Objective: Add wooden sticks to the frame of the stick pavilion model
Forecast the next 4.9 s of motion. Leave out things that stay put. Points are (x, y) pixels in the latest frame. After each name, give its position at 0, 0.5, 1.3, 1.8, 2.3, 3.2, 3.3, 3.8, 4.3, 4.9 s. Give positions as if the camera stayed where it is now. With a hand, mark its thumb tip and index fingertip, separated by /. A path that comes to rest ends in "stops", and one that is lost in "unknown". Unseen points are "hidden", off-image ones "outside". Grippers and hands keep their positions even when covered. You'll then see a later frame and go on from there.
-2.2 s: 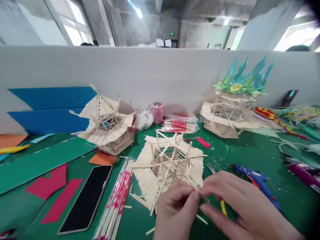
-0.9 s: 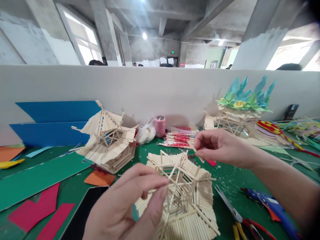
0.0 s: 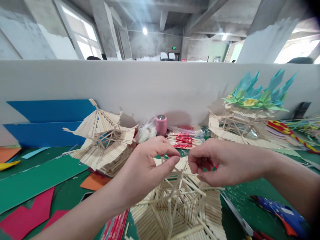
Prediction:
short wooden stick: hidden hidden hidden (192, 159) (197, 174) (199, 173) stops
left hand: (177, 157)/(182, 166) (179, 159)/(185, 167) (191, 173)/(196, 180) (192, 173)/(193, 181) (190, 174)/(191, 185) (191, 169)/(192, 181) (190, 170)/(192, 182) (190, 170)/(190, 181) (191, 171)/(192, 180) (194, 171)/(193, 180)
right hand: (208, 176)/(201, 178) (206, 177)/(198, 180) (202, 174)/(193, 165) (206, 173)/(198, 160) (210, 183)/(209, 184) (209, 179)/(206, 180) (209, 179)/(206, 180) (209, 179)/(206, 179) (208, 177)/(206, 179) (207, 176)/(207, 181)

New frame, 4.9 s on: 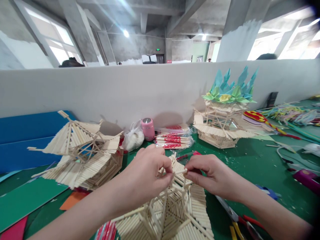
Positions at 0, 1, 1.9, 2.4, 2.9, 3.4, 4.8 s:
short wooden stick: (179, 172) (179, 173) (183, 171) (183, 171) (183, 170) (184, 170) (194, 183)
left hand: (172, 174)/(172, 183) (170, 175)/(170, 183) (178, 171)/(177, 183) (178, 170)/(172, 183) (178, 170)/(172, 183) (178, 169)/(172, 182) (177, 175)/(175, 184)
right hand: (187, 176)/(187, 181) (188, 178)/(186, 180) (187, 176)/(188, 180) (186, 174)/(187, 179) (186, 175)/(184, 179) (188, 175)/(185, 179) (193, 161)/(187, 162)

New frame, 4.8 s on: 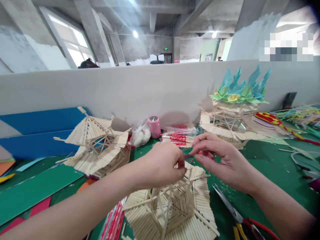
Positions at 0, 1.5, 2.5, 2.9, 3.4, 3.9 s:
left hand: (182, 169)/(180, 177) (183, 168)/(180, 177) (173, 160)/(173, 169) (157, 165)/(159, 170) (158, 172)/(166, 174) (158, 172)/(165, 175)
right hand: (197, 156)/(192, 158) (175, 168)/(172, 168) unknown

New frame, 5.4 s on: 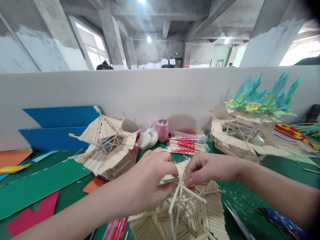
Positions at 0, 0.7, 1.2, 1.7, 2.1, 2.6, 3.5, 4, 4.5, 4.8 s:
short wooden stick: hidden hidden hidden (197, 183) (201, 183) (204, 182) stops
left hand: (172, 183)/(177, 187) (174, 183)/(178, 187) (182, 178)/(183, 180) (205, 185)/(201, 179) (203, 184)/(199, 190) (199, 180)/(195, 191) stops
right hand: (186, 186)/(191, 194) (186, 186)/(191, 193) (187, 186)/(191, 192) (197, 176)/(195, 180) (212, 195)/(199, 179) (206, 189)/(202, 188) stops

